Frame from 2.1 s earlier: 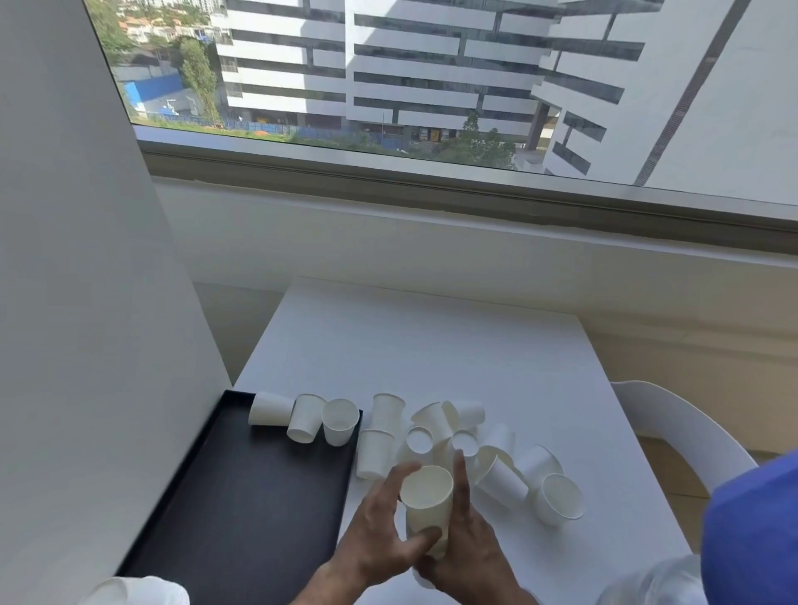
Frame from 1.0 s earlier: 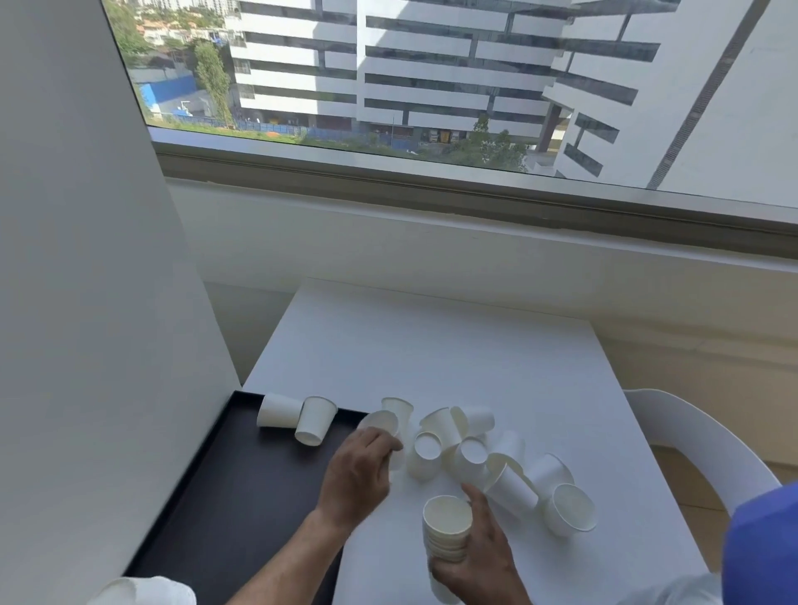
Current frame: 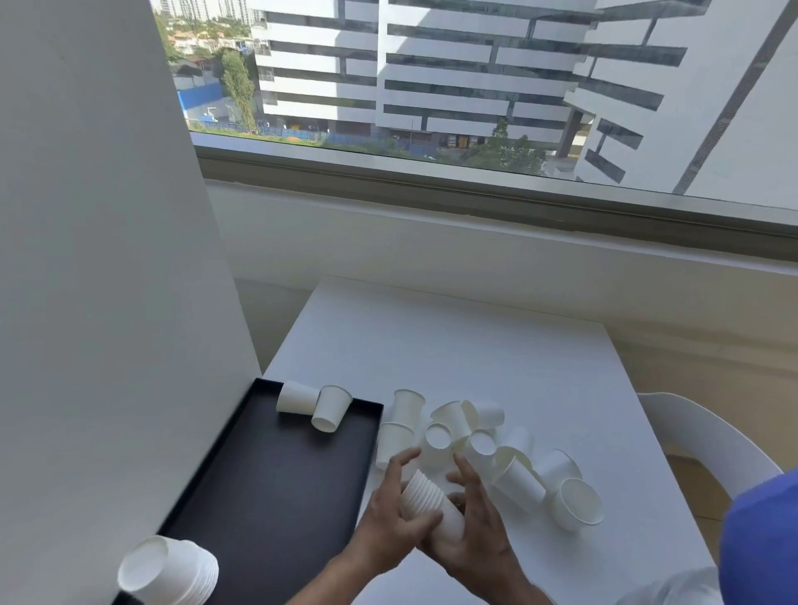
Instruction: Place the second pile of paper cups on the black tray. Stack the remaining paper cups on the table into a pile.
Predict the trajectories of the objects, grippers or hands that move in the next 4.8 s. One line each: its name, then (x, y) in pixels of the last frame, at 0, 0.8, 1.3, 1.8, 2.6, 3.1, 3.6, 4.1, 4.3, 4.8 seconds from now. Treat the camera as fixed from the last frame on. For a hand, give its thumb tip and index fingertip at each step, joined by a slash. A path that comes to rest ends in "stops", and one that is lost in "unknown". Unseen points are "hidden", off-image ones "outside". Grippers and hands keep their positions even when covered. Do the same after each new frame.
stack of white paper cups: (431, 506) (281, 566) (229, 590) (225, 596) (225, 596) hidden hidden hidden hidden hidden
white paper cup stack: (393, 444) (393, 444) (393, 444) (393, 444) (393, 444) (393, 444) (401, 465) (431, 500) (444, 499) (429, 485)
white paper cup: (435, 445) (435, 445) (435, 445) (435, 445) (435, 445) (428, 451) (450, 502) (471, 465) (467, 460) hidden
left hand: (438, 515)/(421, 451) (257, 563)/(272, 564) outside/(221, 589) outside (396, 490)/(385, 476) (404, 472)/(395, 412) (414, 480)/(401, 438) (448, 523)/(429, 463) (471, 523)/(447, 471) (455, 513)/(426, 457)
right hand: (415, 542)/(453, 455) (285, 579)/(293, 558) (225, 604)/(230, 579) (277, 577)/(241, 566) (448, 476)/(448, 438) (443, 468)/(423, 420) (454, 511)/(445, 476) (459, 498)/(467, 461) (447, 492)/(465, 456) (459, 473)/(463, 444)

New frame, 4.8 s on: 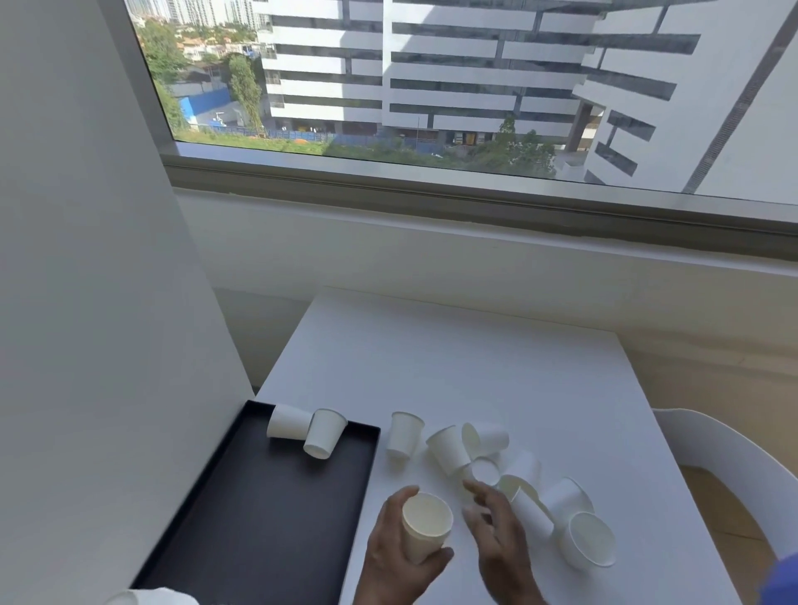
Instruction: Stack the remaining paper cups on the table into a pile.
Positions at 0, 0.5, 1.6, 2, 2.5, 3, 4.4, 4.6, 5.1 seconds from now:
white paper cup stack: (425, 526) (405, 528) (423, 537) (424, 541) (418, 542) (434, 547) (435, 558) (431, 557) (426, 553)
white paper cup: (531, 513) (531, 513) (508, 522) (499, 535) (459, 499) hidden hidden hidden hidden
white paper cup: (565, 499) (565, 499) (565, 499) (565, 499) (565, 499) (565, 499) (565, 499) (550, 501) (556, 539)
left hand: (452, 561)/(421, 495) (428, 561)/(402, 499) (445, 580)/(416, 490) (445, 586)/(423, 505) (435, 585)/(417, 504) (448, 590)/(441, 514) outside/(441, 516) (443, 604)/(434, 517) (440, 600)/(432, 514)
right hand: (457, 516)/(461, 482) (473, 498)/(465, 459) (502, 543)/(499, 493) (497, 548)/(497, 495) (468, 532)/(480, 529) (471, 540)/(481, 525) (469, 559)/(468, 540) (537, 509)/(543, 486) (548, 541)/(549, 527)

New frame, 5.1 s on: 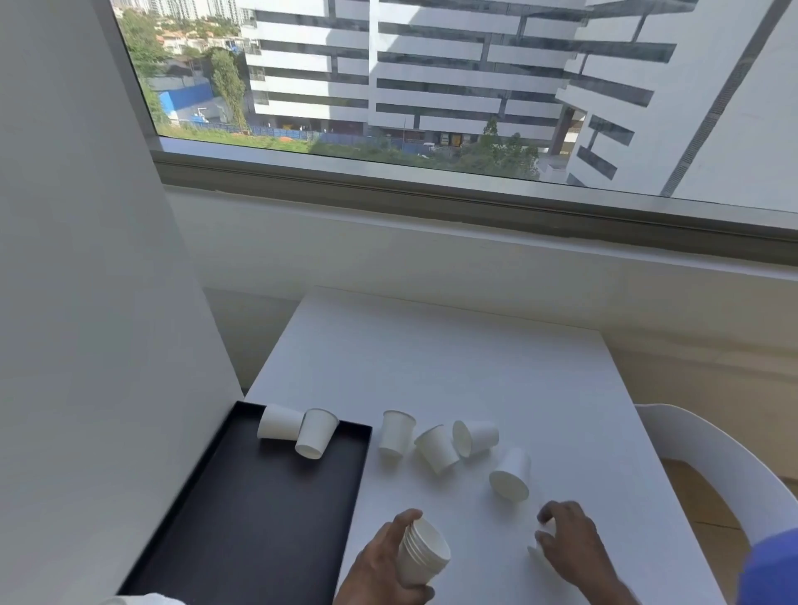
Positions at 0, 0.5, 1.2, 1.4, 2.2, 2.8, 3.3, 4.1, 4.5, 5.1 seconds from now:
white paper cup stack: (421, 551) (424, 553) (426, 544) (425, 545) (433, 548) (462, 516) (459, 517) (454, 518) (467, 497) (472, 505)
white paper cup: (546, 534) (460, 511) hidden hidden hidden hidden hidden hidden hidden hidden
white paper cup: (510, 474) (510, 474) (510, 474) (507, 475) (445, 521) hidden hidden hidden hidden hidden
white paper cup: (397, 433) (397, 433) (397, 433) (397, 433) (397, 433) (397, 433) (407, 432) (457, 460) hidden hidden
left hand: (436, 597)/(427, 512) (439, 597)/(424, 499) (443, 589)/(428, 504) (440, 591)/(425, 503) (445, 590)/(428, 489) (428, 541)/(442, 473) (398, 429)/(403, 400) (461, 462)/(462, 459) (470, 475)/(471, 474) (443, 464)/(437, 454)
right hand: (539, 535)/(540, 522) (469, 531)/(464, 514) (494, 510)/(509, 483) (497, 520)/(512, 478) (460, 517)/(452, 507) (442, 538)/(466, 486) unknown

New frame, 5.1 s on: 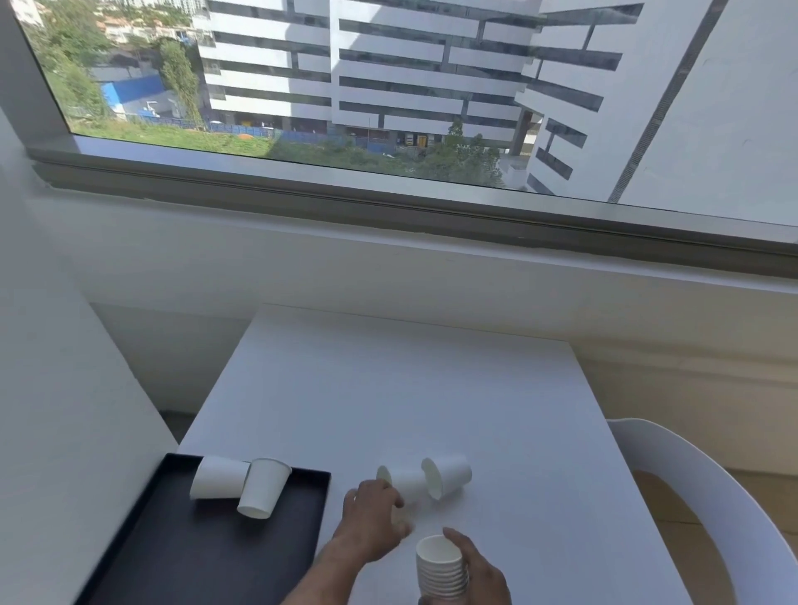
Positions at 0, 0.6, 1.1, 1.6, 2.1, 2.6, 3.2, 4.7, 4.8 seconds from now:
white paper cup stack: (441, 571) (439, 563) (423, 540) (394, 527) (387, 530) (380, 527) (382, 530) (412, 548) (411, 549)
white paper cup: (401, 484) (439, 520) hidden hidden hidden hidden hidden hidden hidden
white paper cup: (446, 475) (446, 475) (446, 475) (443, 473) (432, 466) (416, 458) (425, 469) hidden hidden
white paper cup: (263, 488) (263, 488) (263, 488) (263, 488) (263, 488) (263, 488) (263, 488) (275, 479) (282, 482)
left hand: (409, 516)/(402, 501) (437, 521)/(440, 498) (408, 569)/(425, 492) (408, 566)/(396, 490) (397, 569)/(388, 492) (392, 565)/(381, 493) (389, 566)/(380, 486) (294, 501)/(277, 451) (298, 506)/(282, 456)
right hand: outside/(439, 528) (425, 589)/(465, 489) (407, 565)/(426, 520) (429, 495)/(431, 481) (426, 517)/(444, 484) (402, 493)/(413, 465) (450, 467)/(441, 461) (396, 568)/(417, 495) (396, 571)/(416, 496)

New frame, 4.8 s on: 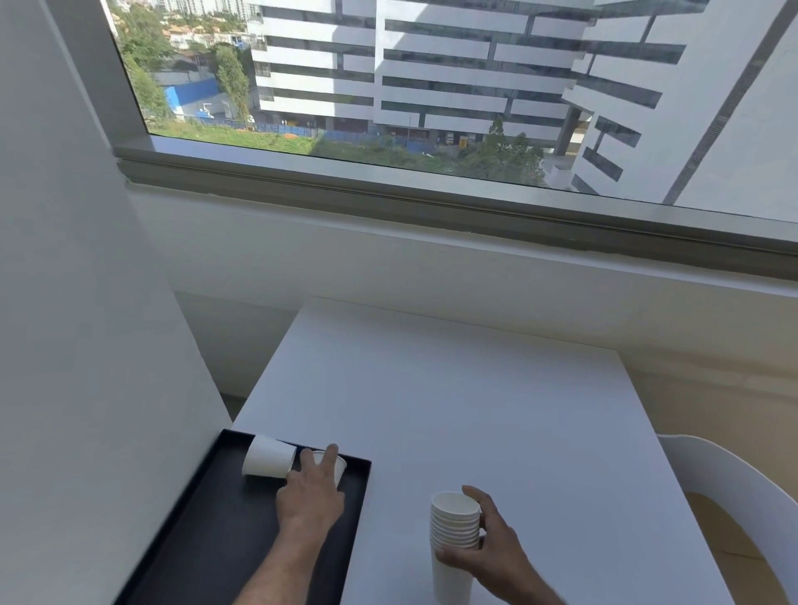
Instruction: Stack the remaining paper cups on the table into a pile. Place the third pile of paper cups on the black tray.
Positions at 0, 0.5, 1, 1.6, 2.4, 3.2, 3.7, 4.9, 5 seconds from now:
white paper cup stack: (454, 544) (446, 550) (444, 544) (454, 545) (453, 548) (460, 545) (420, 593) outside outside
white paper cup: (328, 467) (390, 456) (442, 488) hidden hidden hidden hidden hidden hidden
white paper cup: (268, 458) (268, 458) (268, 458) (254, 460) (378, 459) hidden hidden hidden hidden
left hand: (343, 490)/(329, 442) (406, 470)/(378, 443) (461, 505)/(432, 454) (327, 449)/(302, 425) (369, 447)/(375, 422) (472, 556)/(468, 479) (422, 588)/(384, 520) outside outside
right hand: (439, 562)/(459, 493) (431, 577)/(449, 498) (420, 548)/(464, 458) (437, 569)/(453, 498) (440, 578)/(464, 483) (434, 574)/(472, 475) outside/(440, 535) outside outside

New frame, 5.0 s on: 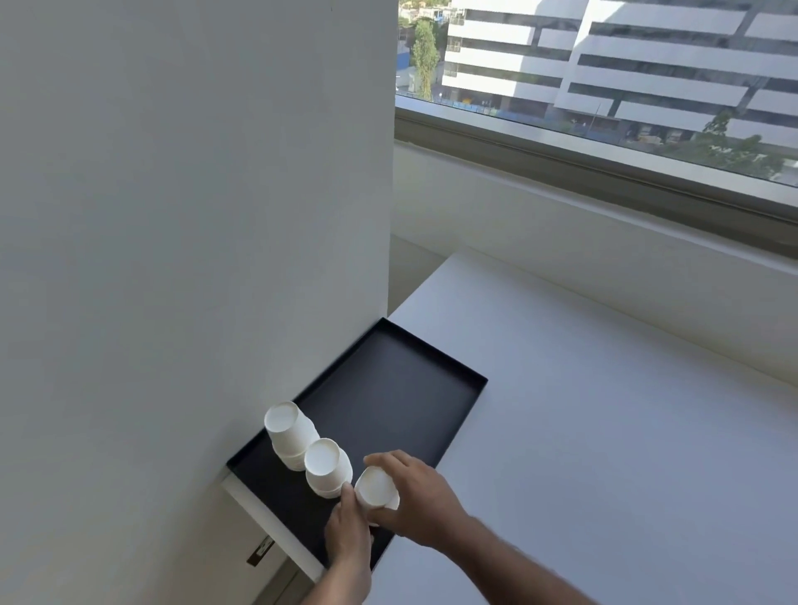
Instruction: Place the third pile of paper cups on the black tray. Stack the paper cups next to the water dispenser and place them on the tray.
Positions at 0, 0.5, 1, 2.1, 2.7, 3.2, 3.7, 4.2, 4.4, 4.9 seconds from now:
short stack of white paper cups: hidden hidden hidden outside outside outside outside outside outside (446, 488)
left hand: (349, 486)/(372, 493) (358, 518)/(365, 523) (498, 512)/(491, 502) outside/(530, 565) outside outside outside outside outside/(528, 578) (483, 525)/(457, 452)
right hand: (363, 507)/(366, 455) (458, 487)/(460, 450) (534, 491)/(554, 461) outside outside outside outside outside outside (478, 587)/(521, 558)

